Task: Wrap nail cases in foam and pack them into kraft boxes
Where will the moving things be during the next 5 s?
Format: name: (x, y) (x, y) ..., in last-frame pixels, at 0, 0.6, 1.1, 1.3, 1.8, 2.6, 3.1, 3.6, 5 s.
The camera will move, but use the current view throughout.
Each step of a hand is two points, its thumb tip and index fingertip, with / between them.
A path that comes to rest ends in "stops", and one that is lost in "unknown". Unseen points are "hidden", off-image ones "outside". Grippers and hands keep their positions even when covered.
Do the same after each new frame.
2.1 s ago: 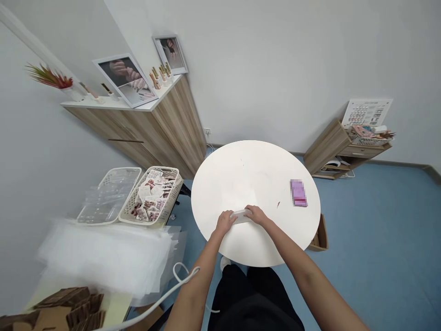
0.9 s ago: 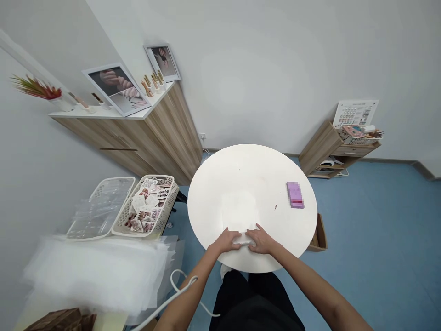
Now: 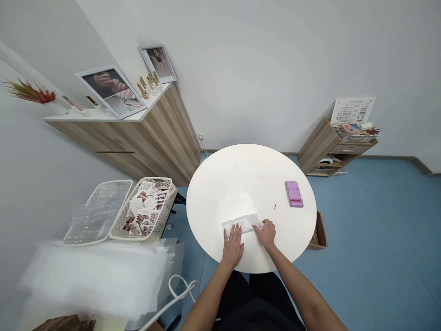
nail case in white foam wrap: (241, 224) (236, 224) (235, 224) (238, 221) (241, 221) (240, 220) (239, 210) stops
left hand: (240, 241)/(243, 226) (234, 242)/(241, 228) (229, 230)/(229, 228) (233, 228)/(234, 229) (242, 235)/(244, 229) (239, 235)/(244, 223) (237, 212)/(237, 208) (235, 205)/(234, 199) outside
right hand: (256, 223)/(262, 220) (246, 238)/(240, 222) (247, 249)/(239, 231) (246, 249)/(239, 230) (253, 250)/(241, 236) (250, 225)/(240, 215) (250, 217)/(244, 207) (245, 218)/(237, 208) outside

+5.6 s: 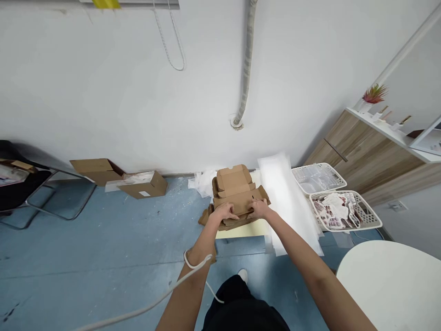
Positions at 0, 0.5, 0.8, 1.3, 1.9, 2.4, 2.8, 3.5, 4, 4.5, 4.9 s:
kraft cardboard mailer box: (236, 191) (236, 187) (259, 185) (404, 272) outside outside outside outside stops
left hand: (239, 219)/(233, 214) (238, 204)/(239, 206) (263, 206)/(270, 203) outside outside outside outside outside outside outside outside
right hand: (247, 218)/(249, 213) (252, 200)/(249, 200) (282, 200)/(275, 194) outside outside outside outside outside outside outside outside

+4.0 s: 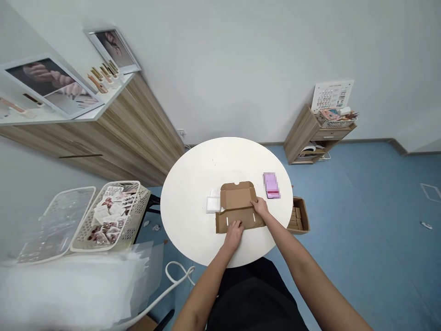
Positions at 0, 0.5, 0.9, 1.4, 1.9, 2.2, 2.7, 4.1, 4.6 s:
left hand: (240, 229)/(244, 230) (241, 229)/(239, 207) (242, 229)/(239, 208) (239, 230)/(240, 209) (241, 232)/(240, 209) (240, 233)/(239, 210) (241, 234)/(240, 209) (243, 230)/(245, 209) (232, 227)/(231, 228)
right hand: (252, 201)/(252, 200) (252, 205)/(252, 207) (252, 218)/(253, 209) (260, 223)/(260, 215) (257, 225)/(255, 220) (258, 224)/(255, 219) (263, 213)/(259, 218) (250, 233)/(249, 209) (251, 233)/(249, 209)

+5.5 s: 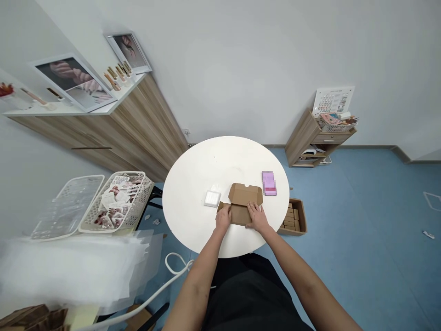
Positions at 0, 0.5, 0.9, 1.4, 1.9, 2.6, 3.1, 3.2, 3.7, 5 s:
nail case in white foam wrap: (212, 199) (212, 199) (212, 199) (212, 199) (212, 199) (212, 198) (215, 198) (213, 197) (236, 207) (240, 206)
kraft cardboard mailer box: (243, 206) (243, 206) (244, 206) (244, 206) (244, 205) (240, 200) (239, 199) (239, 198) (237, 196) (241, 196)
left hand: (229, 212)/(232, 206) (221, 213)/(219, 208) (225, 215)/(227, 218) (232, 213)/(230, 212) (230, 212)/(229, 209) (213, 200)/(208, 198) (215, 198)/(209, 193) (214, 196)/(209, 191) (234, 205)/(236, 200) (224, 207)/(220, 199)
right hand: (247, 227)/(246, 204) (247, 227)/(246, 204) (246, 227)/(246, 204) (246, 227)/(246, 204) (246, 228)/(246, 204) (244, 222)/(243, 198) (242, 220)/(242, 196) (242, 221)/(242, 196) (246, 215)/(247, 192) (255, 199)/(255, 203)

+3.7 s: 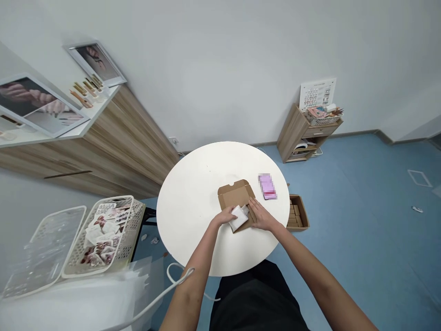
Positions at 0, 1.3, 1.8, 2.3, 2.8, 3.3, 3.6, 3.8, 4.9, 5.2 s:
kraft cardboard mailer box: (238, 206) (242, 205) (241, 204) (242, 210) (245, 223) (244, 222) (241, 223) (240, 222) (237, 225) (243, 226)
left hand: (236, 217)/(238, 210) (226, 220)/(221, 211) (224, 193)/(220, 190) (229, 203)/(229, 195) (234, 240)/(232, 223) (230, 235)/(229, 224) (224, 223)/(225, 218) (225, 217)/(227, 219) (221, 233)/(226, 218) (230, 228)/(237, 215)
right hand: (250, 226)/(248, 200) (256, 206)/(257, 209) (256, 182)/(253, 185) (255, 197)/(250, 196) (264, 235)/(256, 217) (261, 228)/(256, 215) (255, 216)/(251, 218) (252, 216)/(254, 221) (257, 232)/(249, 221) (255, 235)/(247, 219)

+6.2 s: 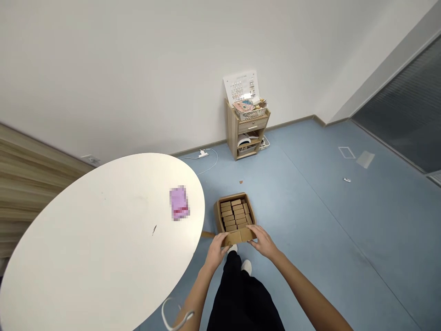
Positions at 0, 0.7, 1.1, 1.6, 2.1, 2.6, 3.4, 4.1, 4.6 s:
kraft cardboard mailer box: (239, 236) (226, 199) (223, 198) (224, 200) (221, 202) hidden hidden hidden hidden
left hand: (228, 245)/(230, 234) (224, 221)/(219, 214) (224, 219)/(219, 214) (226, 219)/(222, 212) (226, 232)/(230, 223) (160, 316)/(155, 303) outside outside outside
right hand: (250, 240)/(244, 226) (233, 201)/(228, 197) (228, 200)/(224, 197) (230, 203)/(226, 196) (239, 217)/(234, 210) (191, 271)/(182, 268) outside outside outside

